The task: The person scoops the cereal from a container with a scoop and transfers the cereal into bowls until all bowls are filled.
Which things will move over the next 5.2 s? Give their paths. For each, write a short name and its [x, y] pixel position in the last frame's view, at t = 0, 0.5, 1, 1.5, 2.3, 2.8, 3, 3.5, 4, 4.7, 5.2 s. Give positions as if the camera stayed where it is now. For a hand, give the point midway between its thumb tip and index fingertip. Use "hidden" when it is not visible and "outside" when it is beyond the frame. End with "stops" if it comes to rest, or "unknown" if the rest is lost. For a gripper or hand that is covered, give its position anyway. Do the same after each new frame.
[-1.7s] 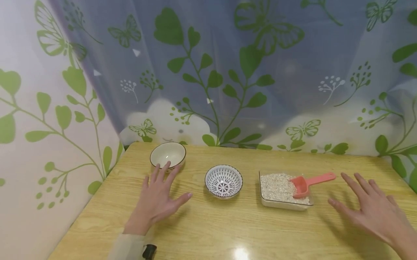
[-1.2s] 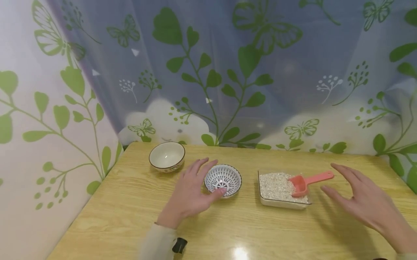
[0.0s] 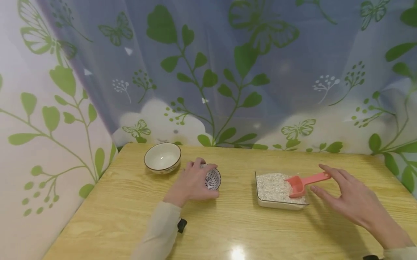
pink plastic scoop: [303, 183] [303, 183] [303, 183] [300, 185] [295, 190] stops
left hand: [218, 176] [246, 178] [263, 181] [260, 184] [257, 185] stops
right hand: [310, 174] [308, 174] [305, 175] [300, 180] [301, 186] [305, 189] [307, 189] [301, 190] [303, 191] [297, 191] [302, 191]

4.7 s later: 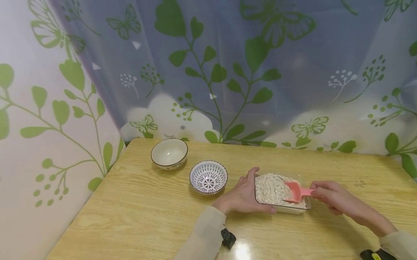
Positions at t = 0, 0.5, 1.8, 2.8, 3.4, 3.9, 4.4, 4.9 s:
blue-and-white patterned bowl: [208, 178] [208, 178] [208, 178] [208, 178] [208, 178] [210, 178] [217, 179] [221, 182]
pink plastic scoop: [300, 192] [302, 192] [304, 192] [308, 183] [310, 182] [306, 179] [300, 176] [292, 174]
left hand: [264, 184] [264, 184] [263, 184] [252, 170] [212, 172] [208, 174] [215, 176] [218, 178]
right hand: [307, 191] [312, 191] [314, 193] [320, 189] [322, 188] [318, 185] [313, 183] [305, 181]

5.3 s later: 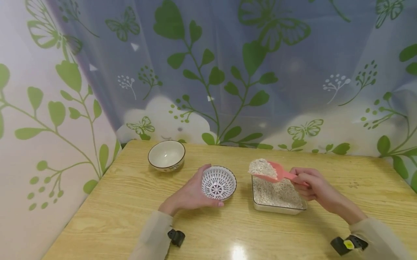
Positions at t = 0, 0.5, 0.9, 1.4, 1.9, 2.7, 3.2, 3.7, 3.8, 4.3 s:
pink plastic scoop: [279, 173] [263, 171] [246, 173] [233, 178] [231, 175] [240, 172] [270, 176] [288, 188] [292, 189] [301, 189]
left hand: [216, 180] [215, 180] [215, 180] [216, 179] [216, 179] [215, 179] [221, 173] [237, 171] [243, 173] [271, 183]
right hand: [291, 179] [273, 177] [257, 177] [244, 181] [245, 181] [252, 179] [283, 180] [301, 190] [304, 191] [315, 189]

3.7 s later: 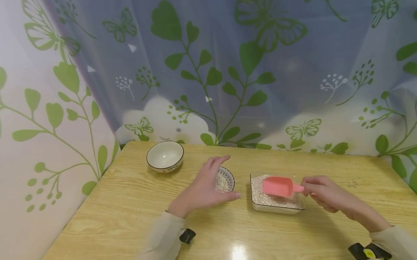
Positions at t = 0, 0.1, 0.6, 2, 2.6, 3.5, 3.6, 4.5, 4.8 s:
pink plastic scoop: [287, 188] [290, 189] [300, 188] [308, 188] [299, 190] [292, 192] [292, 192] [293, 191] [289, 191]
left hand: [235, 172] [241, 173] [269, 183] [262, 183] stops
right hand: [300, 190] [303, 191] [313, 189] [316, 182] [305, 186] [302, 187] [302, 188] [303, 190] [298, 189]

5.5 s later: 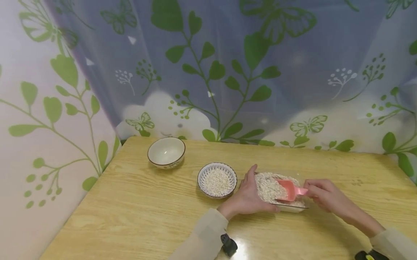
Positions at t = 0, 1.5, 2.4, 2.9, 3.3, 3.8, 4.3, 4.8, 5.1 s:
pink plastic scoop: [293, 191] [307, 178] [306, 178] [304, 173] [303, 170] [293, 169] [276, 164] [256, 169] [244, 171]
left hand: [264, 182] [265, 182] [265, 180] [248, 163] [213, 153] [210, 168] [215, 175] stops
right hand: [302, 189] [316, 186] [316, 185] [314, 181] [315, 178] [305, 175] [287, 170] [266, 172] [255, 174]

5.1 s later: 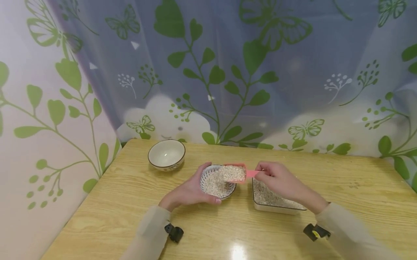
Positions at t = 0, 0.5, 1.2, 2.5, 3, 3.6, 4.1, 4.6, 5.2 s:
pink plastic scoop: [243, 173] [235, 175] [231, 173] [278, 175] [283, 190] [299, 192] [305, 188] [308, 189] [296, 191]
right hand: [254, 176] [247, 182] [247, 182] [291, 179] [300, 191] [313, 192] [319, 188] [318, 184] [303, 184]

